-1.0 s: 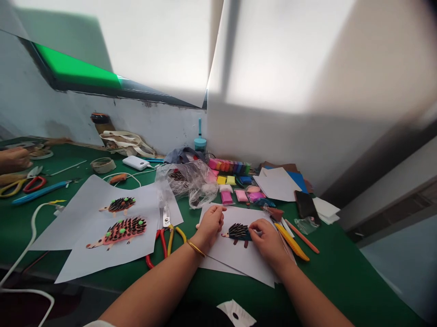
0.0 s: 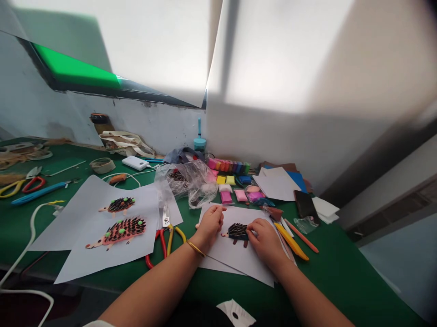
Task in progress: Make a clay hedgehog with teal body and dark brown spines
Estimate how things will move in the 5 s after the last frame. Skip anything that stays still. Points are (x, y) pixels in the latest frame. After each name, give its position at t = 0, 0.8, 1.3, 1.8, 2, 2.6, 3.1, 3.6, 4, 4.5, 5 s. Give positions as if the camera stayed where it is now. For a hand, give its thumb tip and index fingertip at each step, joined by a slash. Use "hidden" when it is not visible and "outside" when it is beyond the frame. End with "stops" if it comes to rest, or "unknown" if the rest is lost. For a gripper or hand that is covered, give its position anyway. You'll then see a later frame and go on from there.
dark sunflower seed: hidden hidden hidden hidden hidden hidden hidden hidden (236, 219) (252, 230) (248, 231)
left hand: (225, 206)/(225, 210) (225, 207)/(225, 210) (225, 207)/(225, 210) (225, 207)/(225, 210) (225, 206)/(225, 210) (228, 208)/(238, 218) (234, 213)/(237, 223) (235, 214)/(240, 223) (233, 213)/(240, 219) (222, 203)/(225, 211) (222, 204)/(225, 211)
right hand: (249, 230)/(247, 233) (250, 228)/(246, 229) (250, 229)/(246, 230) (250, 227)/(245, 225) (251, 226)/(245, 225) (229, 221)/(224, 222) (235, 222)/(231, 219) (236, 223)/(233, 226) (240, 219)/(237, 222) (257, 229)/(255, 232) (251, 232)/(250, 235)

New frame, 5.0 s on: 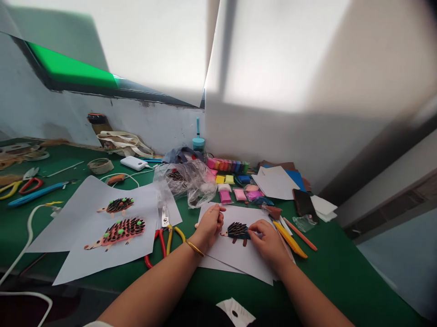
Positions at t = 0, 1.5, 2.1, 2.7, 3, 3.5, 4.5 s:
left hand: (221, 203)/(224, 210) (221, 203)/(225, 210) (228, 210)/(241, 221) (222, 206)/(224, 210) stops
right hand: (250, 231)/(249, 234) (249, 231)/(248, 236) (233, 224)/(228, 221) (255, 232)/(254, 237) (251, 233)/(249, 239) (250, 234)/(249, 239) (251, 232)/(247, 232)

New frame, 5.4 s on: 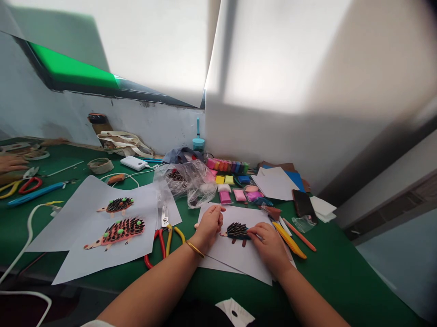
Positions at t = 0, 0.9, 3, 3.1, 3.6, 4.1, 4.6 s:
dark sunflower seed: hidden hidden hidden hidden hidden (234, 216) (251, 224)
left hand: (223, 206)/(224, 211) (223, 205)/(224, 210) (223, 205)/(224, 210) (222, 205)/(224, 211) (220, 203)/(234, 212) (232, 212)/(236, 217) (226, 224)/(234, 219)
right hand: (250, 232)/(246, 234) (250, 231)/(247, 234) (252, 230)/(244, 224) (252, 230)/(244, 224) (246, 228)/(240, 222) (237, 217)/(235, 221) (254, 222)/(253, 225)

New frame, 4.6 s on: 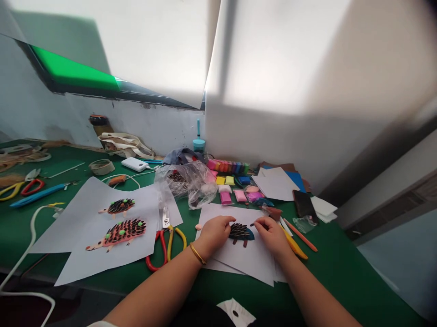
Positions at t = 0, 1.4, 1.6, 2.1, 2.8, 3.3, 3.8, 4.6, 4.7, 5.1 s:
left hand: (228, 224)/(235, 220) (227, 220)/(232, 219) (227, 220)/(232, 219) (227, 220)/(232, 219) (224, 217)/(229, 216) (227, 203)/(239, 216) (242, 215)/(240, 221) (240, 222)/(242, 223) (239, 225)/(242, 227) (230, 213)/(230, 220)
right hand: (255, 222)/(254, 225) (252, 225)/(251, 230) (251, 225)/(251, 230) (253, 226)/(250, 228) (257, 220)/(251, 211) (235, 226)/(231, 223) (249, 214)/(245, 215) (247, 226)/(241, 225) (247, 226)/(242, 225) (251, 224)/(249, 220)

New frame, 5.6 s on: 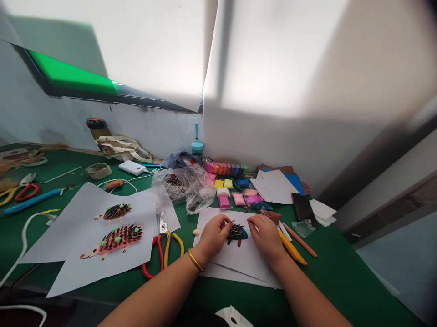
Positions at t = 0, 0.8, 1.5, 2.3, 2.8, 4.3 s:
left hand: (231, 223)/(231, 226) (236, 229)/(238, 237) (238, 230)/(238, 240) (236, 227)/(236, 239) (237, 229)/(240, 235) (224, 219)/(226, 223)
right hand: (249, 223)/(246, 223) (246, 232)/(239, 231) (245, 231)/(241, 231) (244, 231)/(242, 235) (244, 231)/(241, 231) (248, 228)/(246, 230)

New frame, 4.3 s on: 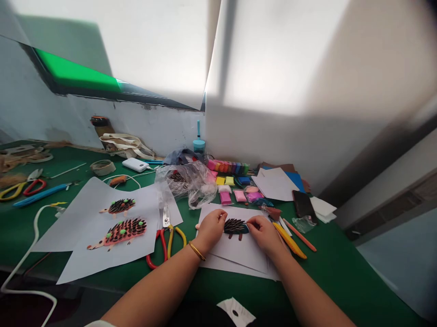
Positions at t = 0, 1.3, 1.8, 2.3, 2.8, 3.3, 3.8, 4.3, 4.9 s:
left hand: (225, 214)/(228, 218) (226, 214)/(228, 218) (226, 214)/(228, 219) (226, 214)/(228, 219) (226, 214)/(228, 219) (226, 214)/(228, 219) (222, 206)/(240, 218) (234, 214)/(242, 225) (242, 223)/(239, 228)
right hand: (249, 223)/(247, 225) (247, 223)/(244, 223) (247, 222)/(243, 224) (246, 223)/(242, 225) (246, 223)/(242, 224) (246, 223)/(242, 225) (235, 235)/(230, 226) (237, 233)/(232, 228) (245, 227)/(237, 223)

